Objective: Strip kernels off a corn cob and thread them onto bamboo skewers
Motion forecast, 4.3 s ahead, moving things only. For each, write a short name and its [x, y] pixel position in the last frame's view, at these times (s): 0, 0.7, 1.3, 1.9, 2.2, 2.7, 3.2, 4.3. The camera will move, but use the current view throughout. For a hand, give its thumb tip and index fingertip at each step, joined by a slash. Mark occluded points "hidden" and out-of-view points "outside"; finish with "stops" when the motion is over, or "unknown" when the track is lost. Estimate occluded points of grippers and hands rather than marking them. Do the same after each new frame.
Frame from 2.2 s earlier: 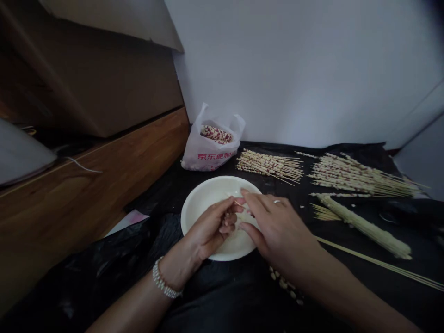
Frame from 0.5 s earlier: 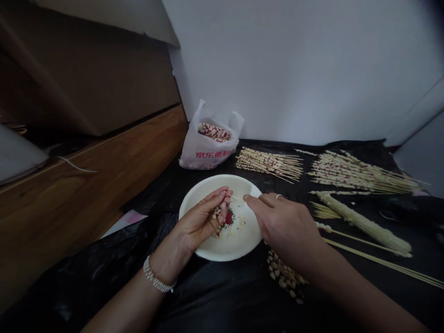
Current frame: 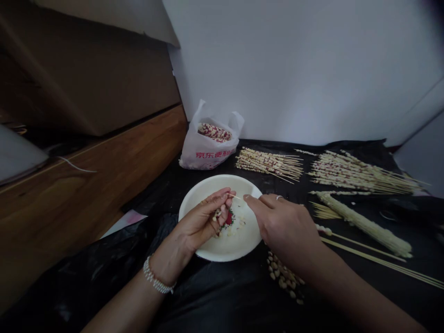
bamboo skewer with corn kernels: [319, 228] [315, 235] [315, 237] [310, 243] [311, 244] [314, 242] stops
handful of corn kernels: [217, 216] [217, 215] [217, 216] [220, 218] [226, 216] [220, 212] stops
left hand: [226, 198]/[229, 190] [229, 200]/[230, 192] [227, 200]/[229, 193] [234, 203]/[234, 201] [234, 201]/[235, 198] [225, 204]/[227, 190] [225, 198]/[231, 191] [226, 196]/[226, 193]
right hand: [263, 210]/[247, 201] [255, 216]/[243, 201] [254, 217]/[244, 200] [250, 211]/[242, 209] [250, 210]/[242, 201] [253, 206]/[245, 196] [250, 208]/[244, 199] [254, 214]/[245, 210]

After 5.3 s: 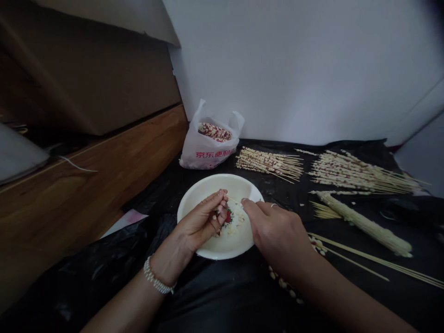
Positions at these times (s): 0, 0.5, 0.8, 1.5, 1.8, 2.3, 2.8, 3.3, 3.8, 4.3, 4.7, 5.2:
handful of corn kernels: [218, 214] [218, 215] [217, 217] [224, 221] [223, 208] [221, 210] [218, 213] [219, 213] stops
left hand: [224, 195]/[225, 193] [226, 195]/[226, 195] [228, 195]/[229, 193] [237, 203]/[237, 203] [223, 217]/[229, 193] [226, 196]/[229, 194] [225, 194]/[228, 191] [227, 198]/[229, 191] [225, 197]/[227, 191] [225, 198]/[227, 192] [228, 199]/[228, 194] [230, 200]/[233, 196]
right hand: [253, 216]/[244, 210] [251, 217]/[242, 206] [254, 214]/[244, 210] [247, 210]/[239, 196] [251, 208]/[242, 193] [251, 207]/[244, 193] [253, 209]/[245, 208] [253, 214]/[246, 216] [255, 214]/[248, 216] [253, 216]/[247, 216] [253, 215]/[247, 216] [250, 210]/[242, 199]

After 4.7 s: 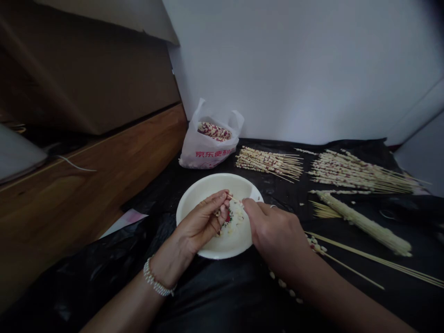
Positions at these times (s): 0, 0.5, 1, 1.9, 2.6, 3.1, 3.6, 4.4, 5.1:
handful of corn kernels: [218, 215] [221, 214] [225, 208] [221, 212] stops
left hand: [227, 198]/[228, 194] [229, 200]/[233, 195] [230, 220]/[235, 195] [228, 202]/[230, 192] stops
right hand: [252, 215]/[246, 216] [250, 209]/[241, 198] [250, 205]/[243, 192] [251, 206]/[243, 191] [251, 214]/[247, 217] stops

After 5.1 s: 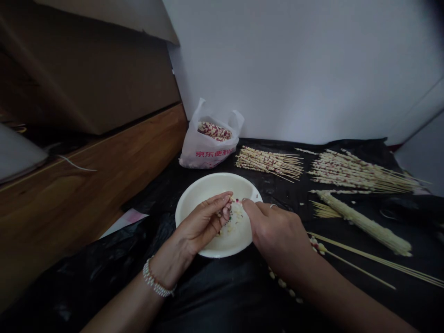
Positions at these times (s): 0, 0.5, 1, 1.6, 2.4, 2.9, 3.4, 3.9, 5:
bamboo skewer with corn kernels: [312, 241] [310, 242] [312, 240] [314, 240] [313, 239] [311, 239] [312, 241] [309, 242] [274, 221]
handful of corn kernels: [219, 215] [222, 215] [223, 209] [227, 207] [217, 213] [217, 213] [217, 214] [219, 214] [204, 202]
left hand: [228, 200]/[231, 193] [228, 198]/[234, 195] [226, 203]/[228, 192] [229, 212]/[234, 194] [224, 198]/[225, 190] [225, 199]/[226, 190] [225, 200]/[226, 192] [226, 201]/[227, 193] [207, 186]/[208, 182]
right hand: [251, 216]/[246, 216] [249, 211]/[245, 215] [251, 208]/[246, 211] [251, 206]/[245, 204] [251, 210]/[246, 214] [252, 215]/[248, 217] [253, 215]/[249, 218] [249, 215]/[245, 218] [264, 225]/[270, 234]

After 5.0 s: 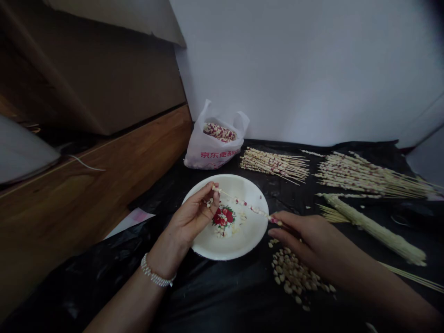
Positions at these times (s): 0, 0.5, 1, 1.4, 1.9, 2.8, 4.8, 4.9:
bamboo skewer with corn kernels: [281, 224] [257, 232] [255, 233] [256, 231] [255, 232] [332, 231] [307, 218] [317, 225]
handful of corn kernels: [210, 203] [218, 201] [230, 208] [215, 200] [228, 209] [226, 213] [223, 211] [225, 214]
left hand: [212, 187]/[213, 183] [213, 184]/[223, 184] [226, 193]/[232, 194] [203, 180]/[216, 178] [223, 189]/[231, 190] [231, 195]/[237, 193] [225, 197]/[227, 186] [226, 197]/[228, 187]
right hand: [270, 228]/[277, 238] [257, 237]/[264, 259] [256, 239]/[261, 261] [256, 236]/[260, 259] [257, 238]/[258, 258] [255, 219]/[252, 201] [252, 201]/[248, 206] [253, 201]/[249, 206]

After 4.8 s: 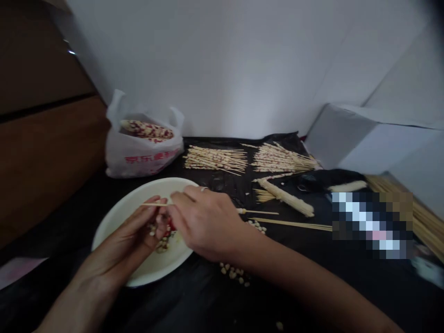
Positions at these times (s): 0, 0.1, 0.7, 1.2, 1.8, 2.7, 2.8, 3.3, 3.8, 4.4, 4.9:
bamboo skewer with corn kernels: [237, 210] [243, 215] [242, 224] [246, 223] [241, 225] [237, 232] [237, 232] [238, 226] stops
handful of corn kernels: [155, 227] [156, 231] [144, 231] [145, 231] [147, 231] [155, 237] [155, 240] [154, 226] [152, 234] [153, 228] [158, 222]
left hand: [157, 210]/[158, 197] [158, 209]/[157, 198] [149, 208]/[145, 199] [151, 209]/[147, 199] [153, 208]/[154, 198] [165, 215]/[162, 212] [166, 215]/[165, 213] [160, 234]/[164, 201] [159, 209]/[162, 202] [157, 211]/[164, 202] [164, 230]/[168, 206]
right hand: [172, 211]/[176, 215] [176, 209]/[177, 215] [183, 214]/[170, 212] [186, 215]/[170, 210] [187, 215]/[171, 208] [177, 217]/[168, 203] [176, 217]/[167, 203] [182, 213]/[173, 203] stops

